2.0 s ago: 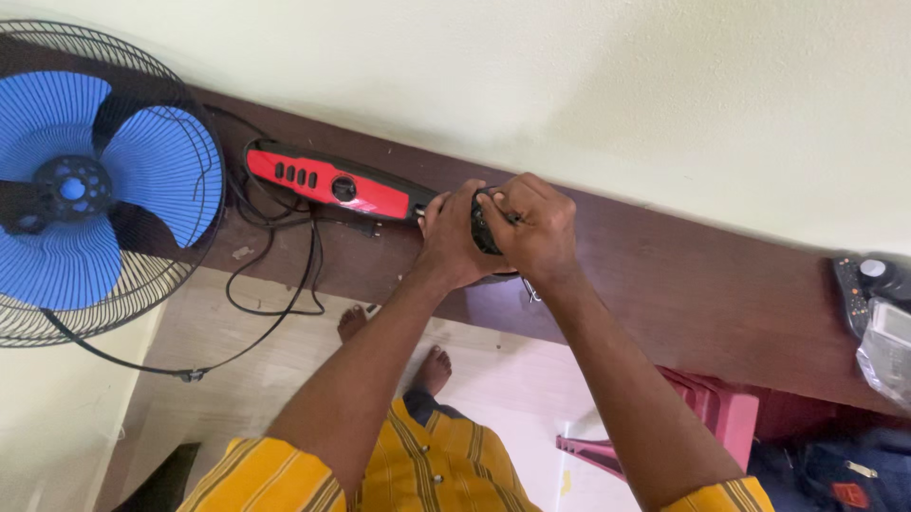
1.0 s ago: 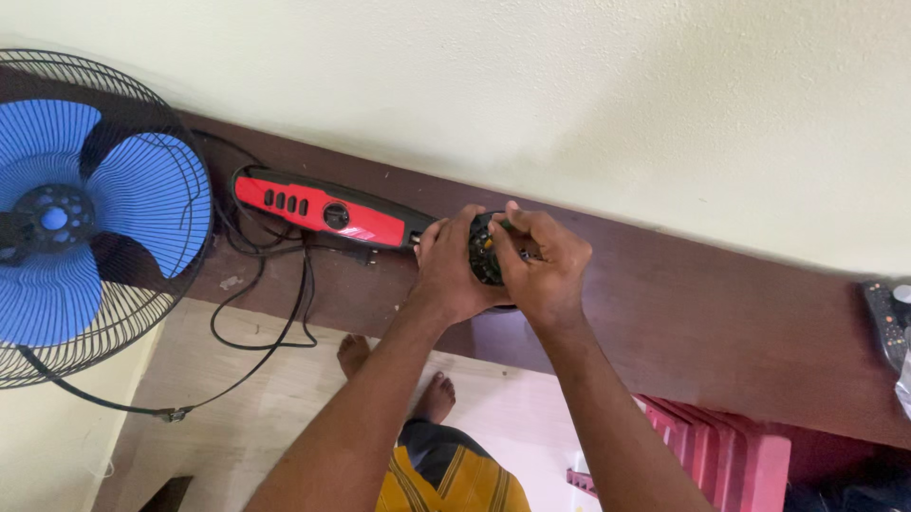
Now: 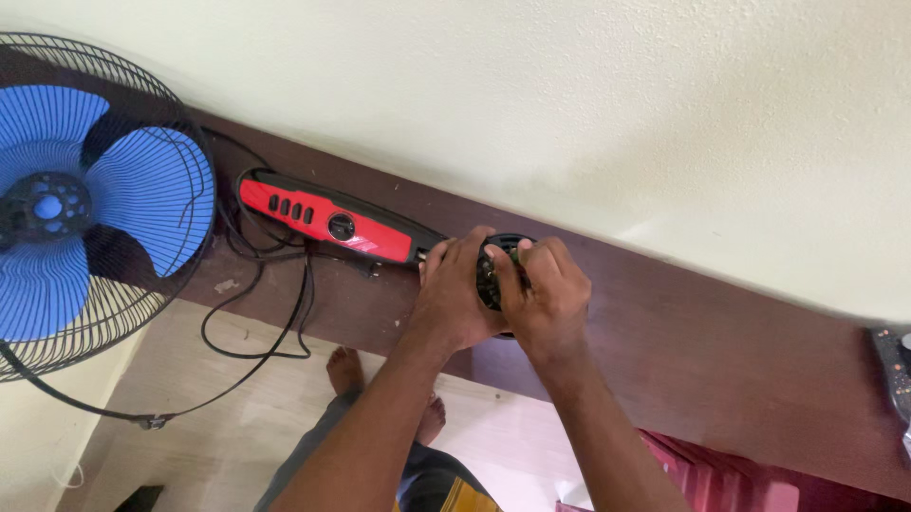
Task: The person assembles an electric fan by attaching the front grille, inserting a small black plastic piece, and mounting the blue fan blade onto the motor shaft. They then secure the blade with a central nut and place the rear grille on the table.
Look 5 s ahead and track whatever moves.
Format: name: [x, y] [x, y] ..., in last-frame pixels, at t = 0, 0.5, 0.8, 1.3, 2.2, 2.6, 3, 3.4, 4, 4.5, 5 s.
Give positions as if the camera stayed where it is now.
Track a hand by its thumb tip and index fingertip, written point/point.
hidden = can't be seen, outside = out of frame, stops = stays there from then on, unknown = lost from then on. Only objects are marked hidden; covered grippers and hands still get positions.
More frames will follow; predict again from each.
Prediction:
fan motor body with red control panel: [396, 239] [398, 243] [398, 244] [396, 244] [408, 255] [414, 257] [422, 254] [426, 255] [427, 264] stops
green and yellow screwdriver: [511, 265] [510, 258] [506, 263] [504, 263] [565, 331] [569, 318] hidden hidden hidden hidden hidden
left hand: [524, 322]/[495, 231] [527, 336]/[487, 234] [527, 333]/[487, 234] [524, 328]/[490, 234] [527, 325]/[489, 243] [522, 318]/[494, 246] [447, 269]/[413, 248] [472, 262]/[475, 270] [472, 272]/[461, 271] [481, 273]/[465, 272] [482, 272]/[467, 273]
right hand: [493, 248]/[519, 268] [512, 249]/[521, 240] [504, 252]/[517, 256] [494, 248]/[518, 264] [595, 288]/[593, 293] [556, 299]/[558, 308] [574, 297]/[561, 308] [578, 303]/[560, 312] [586, 307]/[572, 311] [586, 297]/[574, 308] [591, 298]/[555, 307]

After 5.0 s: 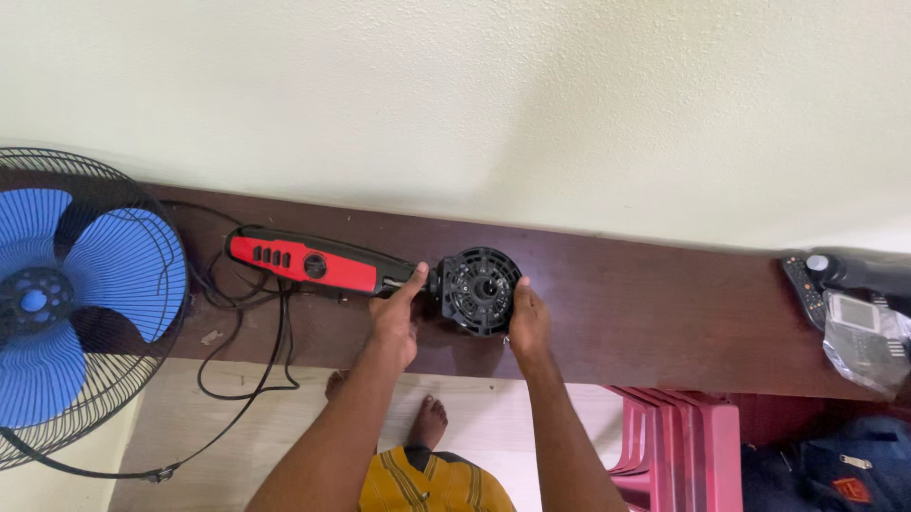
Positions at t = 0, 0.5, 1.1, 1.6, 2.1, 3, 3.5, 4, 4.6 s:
left hand: [425, 271]/[415, 275] [438, 290]/[417, 276] [423, 264]/[429, 269] [423, 266]/[436, 282] [430, 268]/[435, 283] [445, 272]/[443, 281] [444, 273]/[443, 285] stops
right hand: [526, 276]/[501, 290] [517, 288]/[501, 305] [504, 286]/[500, 283] [518, 280]/[498, 290] [505, 283]/[498, 292] [511, 264]/[500, 279] [511, 269]/[500, 287] [511, 275]/[502, 289] [516, 287]/[507, 300]

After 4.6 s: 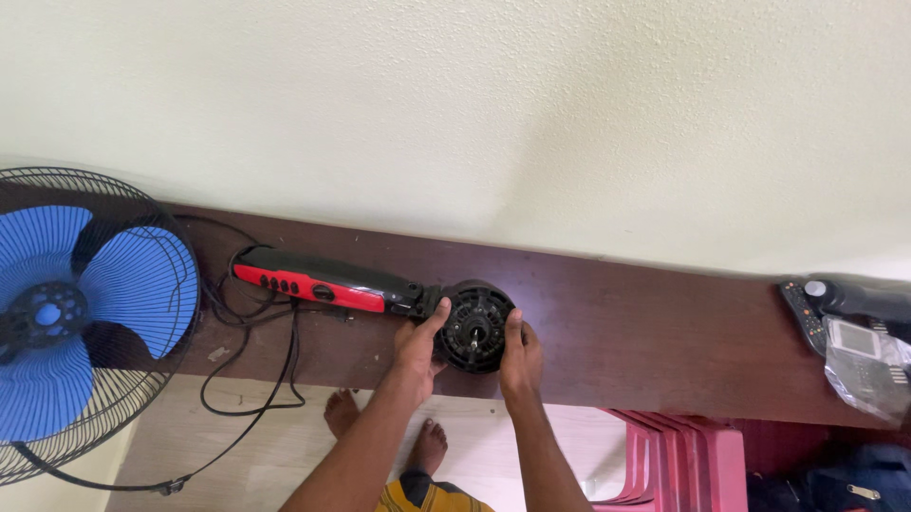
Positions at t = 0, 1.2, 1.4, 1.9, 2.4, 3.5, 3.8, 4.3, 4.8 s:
fan motor body with red control panel: [380, 293] [385, 262] [383, 259] [370, 295] stops
green and yellow screwdriver: hidden [520, 332] [520, 327] [545, 329] [476, 317] [201, 392] [226, 355] hidden hidden
black wire fan grille with perforated hub: [47, 313] [47, 313] [47, 313] [47, 313] [47, 313] [47, 313] [47, 313] [62, 339] [40, 350]
left hand: [446, 303]/[441, 309] [452, 302]/[438, 278] [446, 305]/[431, 286] [439, 303]/[424, 289] [345, 316]/[341, 300] outside outside outside outside
right hand: [517, 311]/[507, 323] [501, 317]/[505, 312] [503, 317]/[506, 310] [526, 320]/[538, 300] [454, 311]/[467, 287] [164, 405]/[178, 382] [197, 368]/[212, 341] [208, 333]/[236, 318] [219, 341]/[226, 332]

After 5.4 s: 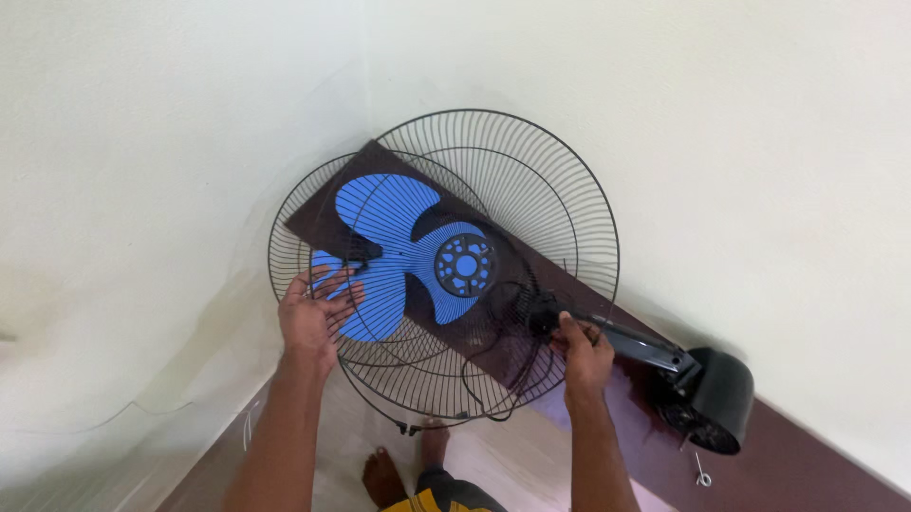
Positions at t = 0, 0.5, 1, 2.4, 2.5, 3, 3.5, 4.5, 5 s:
fan motor body with red control panel: [649, 354] [649, 354] [649, 354] [638, 337] [643, 339] [647, 358] [668, 388] [634, 391] [648, 392]
black wire fan grille with perforated hub: [465, 265] [571, 337] [673, 404] [733, 482] [739, 487] [740, 487] [733, 466] [718, 474] [734, 488]
left hand: [339, 302]/[328, 272] [441, 319]/[444, 289] [545, 356]/[554, 329] [662, 428]/[669, 432] [669, 432]/[676, 435] [679, 455]/[675, 453] [706, 401]/[739, 434] [665, 460]/[650, 413] [709, 458]/[685, 393]
right hand: [565, 317]/[568, 325] [665, 425]/[666, 428] outside outside outside outside outside outside outside

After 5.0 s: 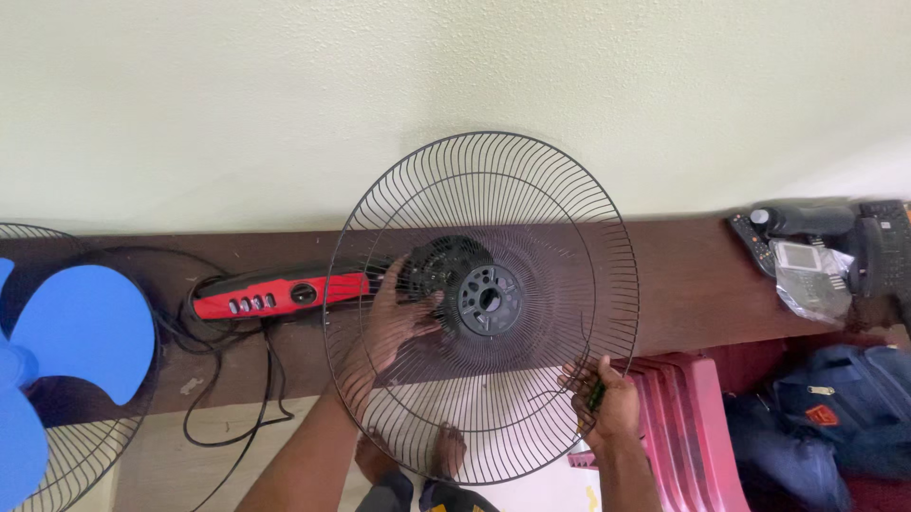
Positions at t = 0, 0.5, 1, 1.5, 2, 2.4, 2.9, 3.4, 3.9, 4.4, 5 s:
fan motor body with red control panel: [353, 284] [351, 289] [362, 301] [375, 307] [367, 303] stops
left hand: [438, 297]/[408, 257] [452, 304]/[420, 262] [421, 280]/[444, 290] [400, 279]/[449, 285] [332, 274]/[424, 277] [333, 277]/[427, 282] [333, 280]/[424, 282] [300, 273]/[348, 290] [472, 315]/[471, 275] [472, 315]/[472, 287] [469, 320]/[470, 271]
right hand: [607, 359]/[583, 366] [612, 357]/[585, 367] [613, 353]/[593, 363] [616, 339]/[594, 351] [622, 346]/[597, 355] [617, 343]/[649, 349] [524, 320]/[549, 309] [465, 315]/[489, 291] [472, 314]/[484, 283] [471, 309]/[489, 283] [464, 318]/[485, 287]

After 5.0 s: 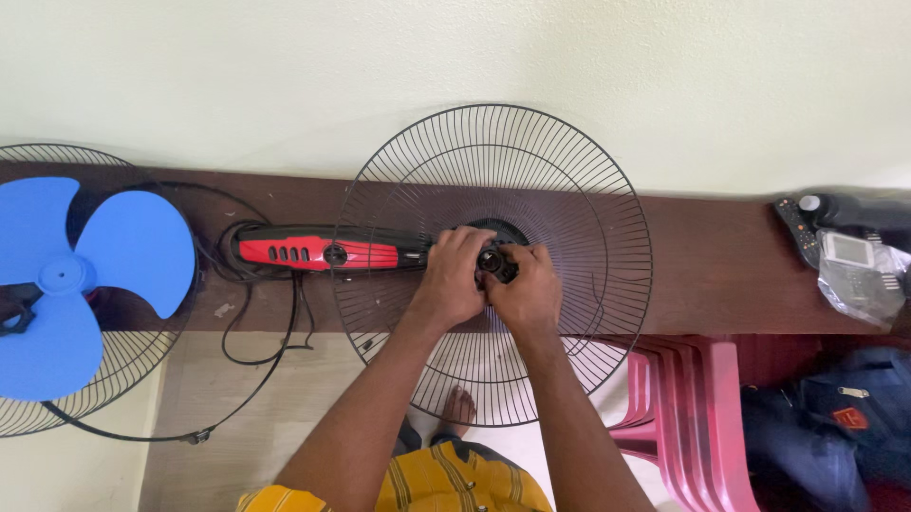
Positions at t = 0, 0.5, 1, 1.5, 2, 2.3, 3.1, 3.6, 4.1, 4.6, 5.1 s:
left hand: [487, 282]/[490, 234] [484, 288]/[485, 243] [474, 284]/[473, 229] [477, 291]/[464, 234] [488, 295]/[462, 238] [483, 295]/[463, 236] [480, 292]/[472, 245] [495, 281]/[483, 251] [482, 280]/[469, 232] [478, 286]/[458, 228] [485, 288]/[458, 234]
right hand: [482, 279]/[505, 251] [483, 278]/[505, 253] [483, 285]/[522, 247] [488, 287]/[509, 239] [488, 287]/[506, 238] [497, 279]/[509, 235] [512, 260]/[507, 234] [506, 274]/[509, 236] [502, 285]/[513, 222] [506, 284]/[515, 220] [492, 288]/[511, 222]

